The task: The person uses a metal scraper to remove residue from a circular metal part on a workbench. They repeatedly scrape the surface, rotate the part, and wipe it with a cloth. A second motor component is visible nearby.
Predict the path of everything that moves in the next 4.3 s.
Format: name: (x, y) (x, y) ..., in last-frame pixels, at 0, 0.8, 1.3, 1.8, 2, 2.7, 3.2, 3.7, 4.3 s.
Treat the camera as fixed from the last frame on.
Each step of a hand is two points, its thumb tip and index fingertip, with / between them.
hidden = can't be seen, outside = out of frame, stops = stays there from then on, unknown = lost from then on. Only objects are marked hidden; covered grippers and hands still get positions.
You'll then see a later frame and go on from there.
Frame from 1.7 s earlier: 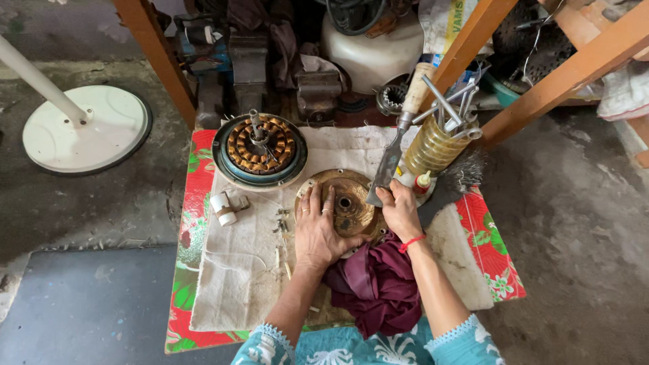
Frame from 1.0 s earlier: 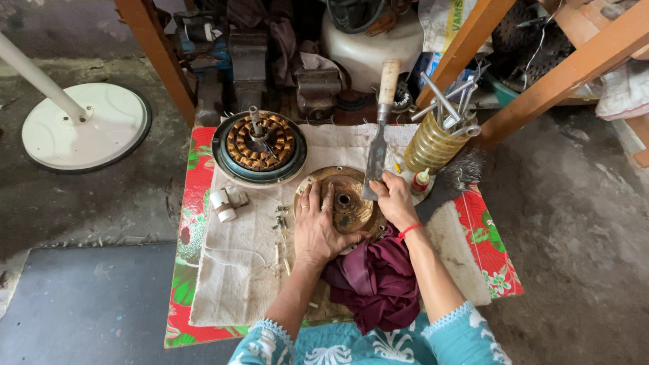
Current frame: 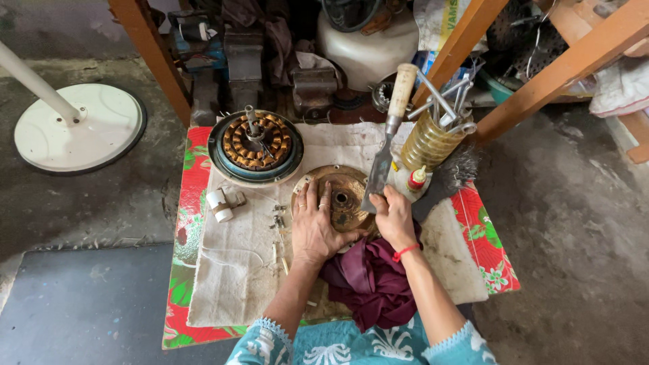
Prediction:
wooden-handled metal chisel: (388, 138) (385, 133) (392, 134) (392, 143) (399, 140) (396, 139) (393, 142) (378, 126) (379, 127)
right hand: (373, 195)/(386, 200) (371, 188)/(382, 194) (373, 191)/(381, 195) (376, 199)/(387, 206) (377, 192)/(388, 199) (375, 193)/(383, 195) (371, 200)/(382, 205) (366, 179)/(379, 184) (365, 181)/(376, 186)

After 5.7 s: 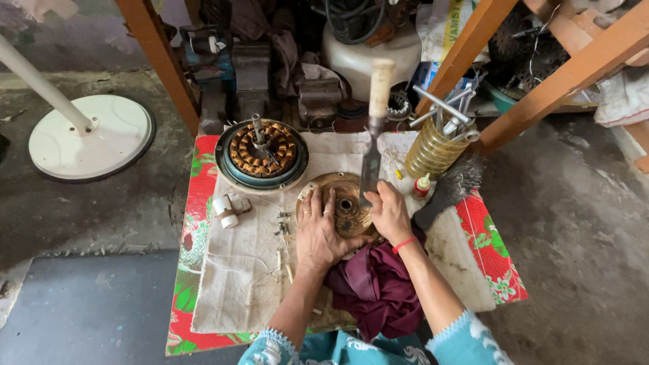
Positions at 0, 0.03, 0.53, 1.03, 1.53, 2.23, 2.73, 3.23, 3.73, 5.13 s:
wooden-handled metal chisel: (374, 135) (373, 131) (373, 138) (383, 140) (389, 141) (372, 131) (371, 133) (372, 136) (381, 139) (382, 134)

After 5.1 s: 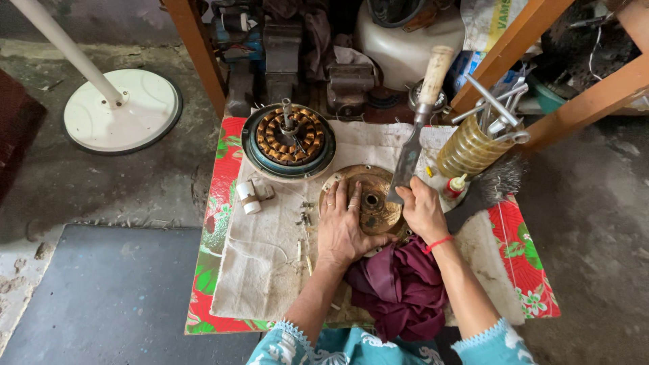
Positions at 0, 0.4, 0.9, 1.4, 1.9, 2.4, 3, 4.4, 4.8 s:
wooden-handled metal chisel: (418, 127) (410, 122) (410, 123) (410, 125) (415, 130) (423, 135) (424, 141) (424, 140) (422, 129)
right hand: (401, 186)/(414, 193) (400, 180)/(410, 186) (399, 182)/(409, 188) (400, 185)/(409, 192) (399, 187)/(408, 193) (401, 193)/(410, 197) (401, 202)/(409, 209) (402, 202)/(410, 207) (401, 189)/(409, 195)

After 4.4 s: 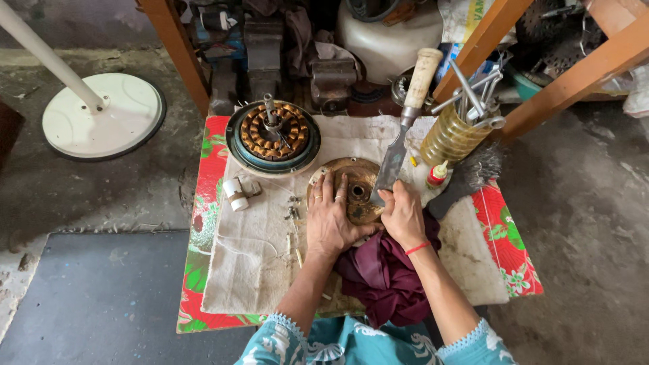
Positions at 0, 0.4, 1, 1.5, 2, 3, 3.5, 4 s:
wooden-handled metal chisel: (404, 129) (401, 118) (408, 121) (398, 114) (416, 137) (376, 150) (393, 170) (376, 164)
round rusty metal motor cover: (355, 196) (355, 195) (356, 194) (356, 195) (354, 198) (361, 198) (388, 162) (344, 163)
left hand: (380, 228)/(340, 172) (381, 229)/(340, 172) (381, 229)/(340, 172) (383, 229)/(342, 173) (381, 232)/(341, 174) (340, 171)/(330, 169) (397, 142)/(389, 130) (329, 154)/(322, 141)
right hand: (385, 190)/(394, 195) (385, 178)/(392, 183) (387, 182)/(393, 186) (381, 174)/(388, 178) (399, 190)/(408, 199) (426, 188)/(426, 190) (427, 185)/(426, 188) (397, 191)/(409, 180)

